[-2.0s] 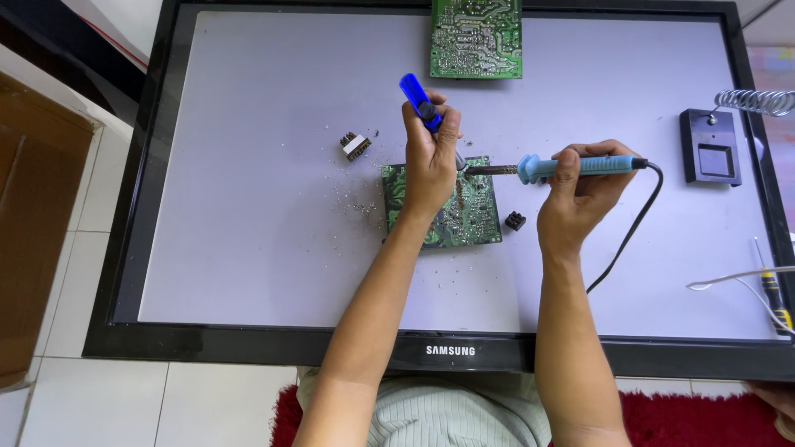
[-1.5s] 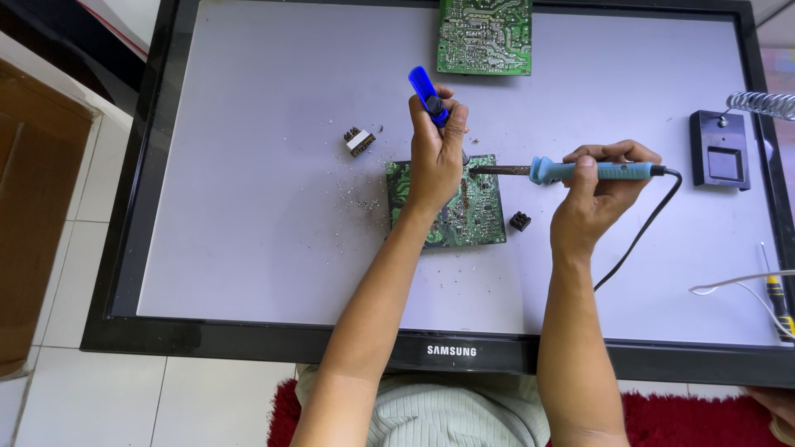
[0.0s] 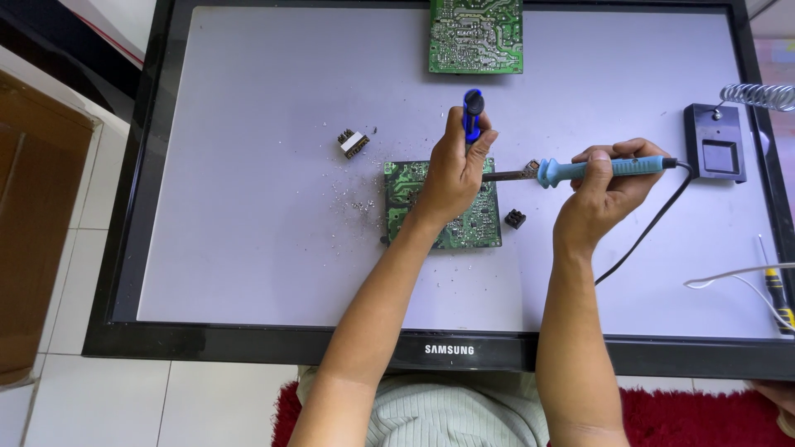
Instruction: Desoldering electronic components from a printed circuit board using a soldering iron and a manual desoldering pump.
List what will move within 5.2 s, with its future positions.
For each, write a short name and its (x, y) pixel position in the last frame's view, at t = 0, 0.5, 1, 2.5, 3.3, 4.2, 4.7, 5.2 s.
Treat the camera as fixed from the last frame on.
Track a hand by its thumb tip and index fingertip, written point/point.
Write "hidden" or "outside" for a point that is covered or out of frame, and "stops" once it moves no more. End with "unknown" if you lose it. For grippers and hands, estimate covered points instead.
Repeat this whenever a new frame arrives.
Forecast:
blue desoldering pump: (472, 129) (424, 131) (438, 127) (440, 120) (455, 124) (430, 134) (434, 123) (425, 123)
left hand: (492, 135)/(485, 130) (415, 121)/(441, 148) (446, 127)/(455, 138) (460, 117)/(453, 107) (479, 122)/(467, 114) (424, 122)/(443, 159) (442, 117)/(458, 122) (440, 116)/(447, 108)

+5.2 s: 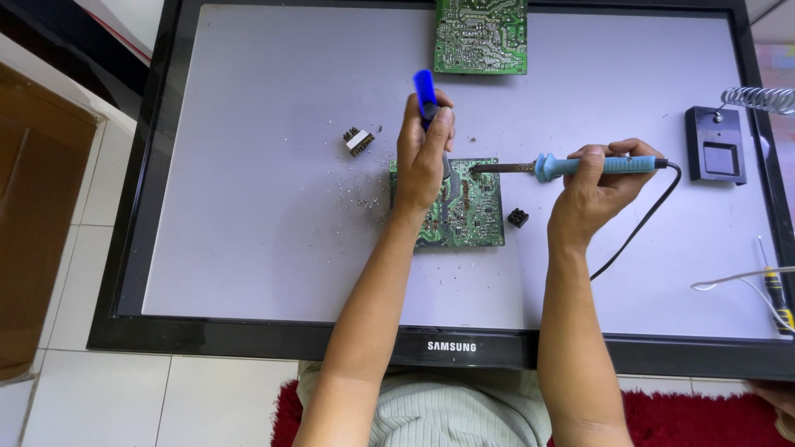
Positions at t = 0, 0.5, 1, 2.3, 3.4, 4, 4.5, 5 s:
light blue soldering iron: (565, 166) (563, 171) (562, 170) (570, 173) (542, 161) (540, 162) (540, 164) (548, 165)
blue desoldering pump: (431, 120) (425, 117) (430, 114) (467, 126) (428, 120) (400, 114) (416, 115) (424, 119)
left hand: (446, 113)/(453, 106) (445, 110)/(431, 97) (449, 109)/(438, 96) (489, 127)/(483, 120) (434, 117)/(447, 129) (422, 105)/(413, 93) (438, 110)/(430, 98) (445, 112)/(437, 101)
right hand: (597, 150)/(614, 153) (594, 154)/(611, 162) (589, 156)/(610, 161) (607, 153)/(617, 160) (580, 141)/(586, 152) (570, 144)/(585, 148) (565, 153)/(588, 149) (583, 143)/(593, 156)

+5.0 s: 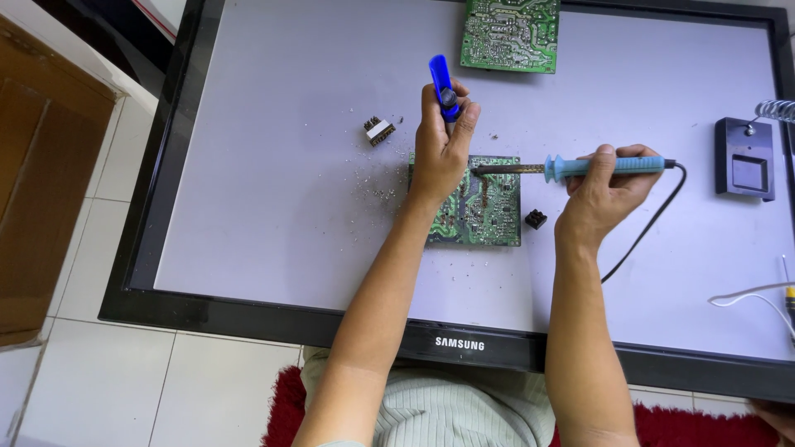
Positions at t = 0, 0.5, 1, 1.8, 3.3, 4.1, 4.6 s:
blue desoldering pump: (450, 112) (467, 117) (442, 114) (458, 116) (417, 107) (460, 117) (481, 122)
left hand: (472, 106)/(464, 95) (489, 117)/(481, 112) (468, 107)/(463, 120) (467, 115)/(479, 122) (431, 91)/(419, 79) (484, 113)/(474, 98) (501, 123)/(494, 120)
right hand: (610, 147)/(620, 161) (612, 147)/(622, 159) (613, 149)/(621, 160) (604, 147)/(612, 159) (596, 158)/(619, 150) (615, 161)/(631, 162) (614, 161)/(632, 160)

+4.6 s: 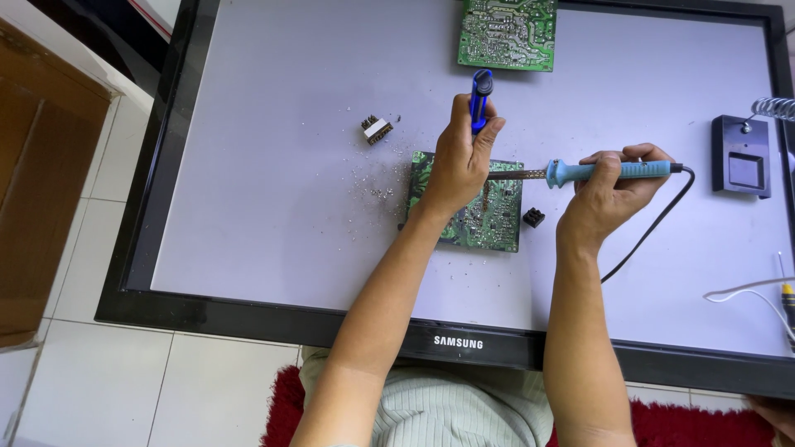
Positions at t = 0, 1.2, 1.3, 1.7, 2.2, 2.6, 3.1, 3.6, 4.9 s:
light blue soldering iron: (575, 173) (550, 178) (551, 178) (553, 177) (557, 171) (560, 171) (565, 173) (549, 168) (538, 166)
blue desoldering pump: (478, 120) (402, 122) (411, 122) (432, 110) (433, 110) (447, 112) (467, 118) (416, 118) (413, 102)
left hand: (498, 121)/(491, 118) (383, 101)/(415, 137) (405, 100)/(427, 133) (439, 102)/(457, 108) (459, 102)/(449, 84) (471, 106)/(463, 90) (490, 118)/(483, 109) (406, 92)/(433, 116) (435, 94)/(427, 76)
right hand: (612, 160)/(629, 158) (575, 171)/(597, 162) (575, 172)/(598, 162) (578, 170)/(601, 160) (585, 154)/(605, 157) (587, 162)/(608, 156) (594, 162)/(613, 156) (582, 148)/(598, 148) (566, 155)/(584, 153)

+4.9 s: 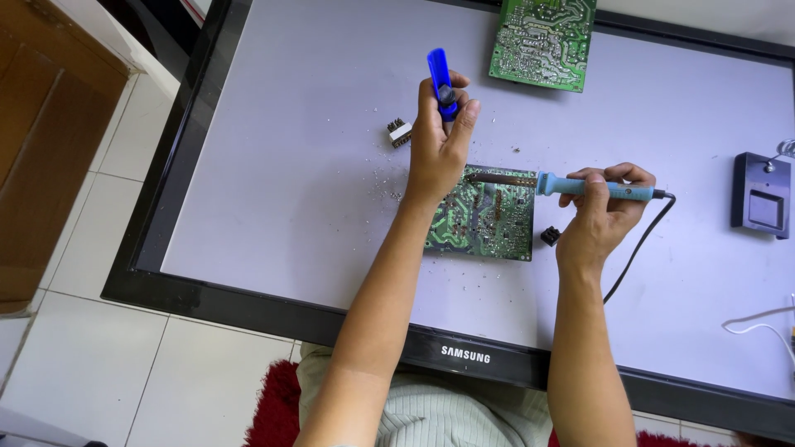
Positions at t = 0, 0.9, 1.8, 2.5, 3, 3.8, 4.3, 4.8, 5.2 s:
blue desoldering pump: (447, 109) (458, 112) (478, 119) (447, 125) (449, 132) (420, 116) (428, 115) (442, 120) (450, 123)
left hand: (472, 104)/(465, 85) (480, 107)/(475, 89) (501, 119)/(496, 105) (461, 115)/(469, 121) (453, 119)/(465, 135) (436, 108)/(429, 103) (444, 110)/(435, 102) (460, 117)/(449, 106) (470, 122)/(458, 105)
right hand: (594, 177)/(612, 176) (583, 194)/(612, 186) (595, 197)/(629, 183) (603, 178)/(625, 179) (613, 171)/(624, 182) (618, 171)/(623, 183) (611, 173)/(628, 191) (606, 177)/(621, 191) (602, 180)/(623, 192)

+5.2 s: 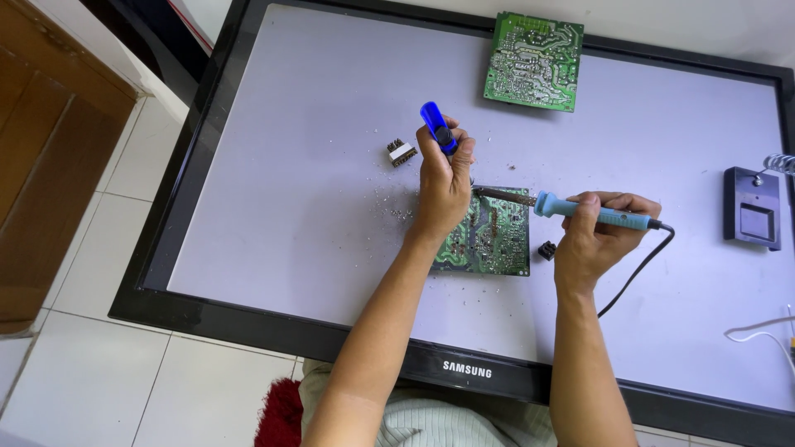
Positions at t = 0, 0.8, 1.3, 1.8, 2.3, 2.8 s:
blue desoldering pump: (447, 144) (455, 147) (463, 150) (476, 157) (451, 147) (459, 161)
left hand: (466, 143)/(454, 127) (473, 144)/(462, 129) (484, 148)/(472, 131) (499, 157)/(489, 137) (476, 144)/(474, 135) (460, 151)/(473, 182)
right hand: (595, 196)/(615, 208) (580, 202)/(613, 204) (599, 198)/(625, 203) (599, 196)/(626, 199) stops

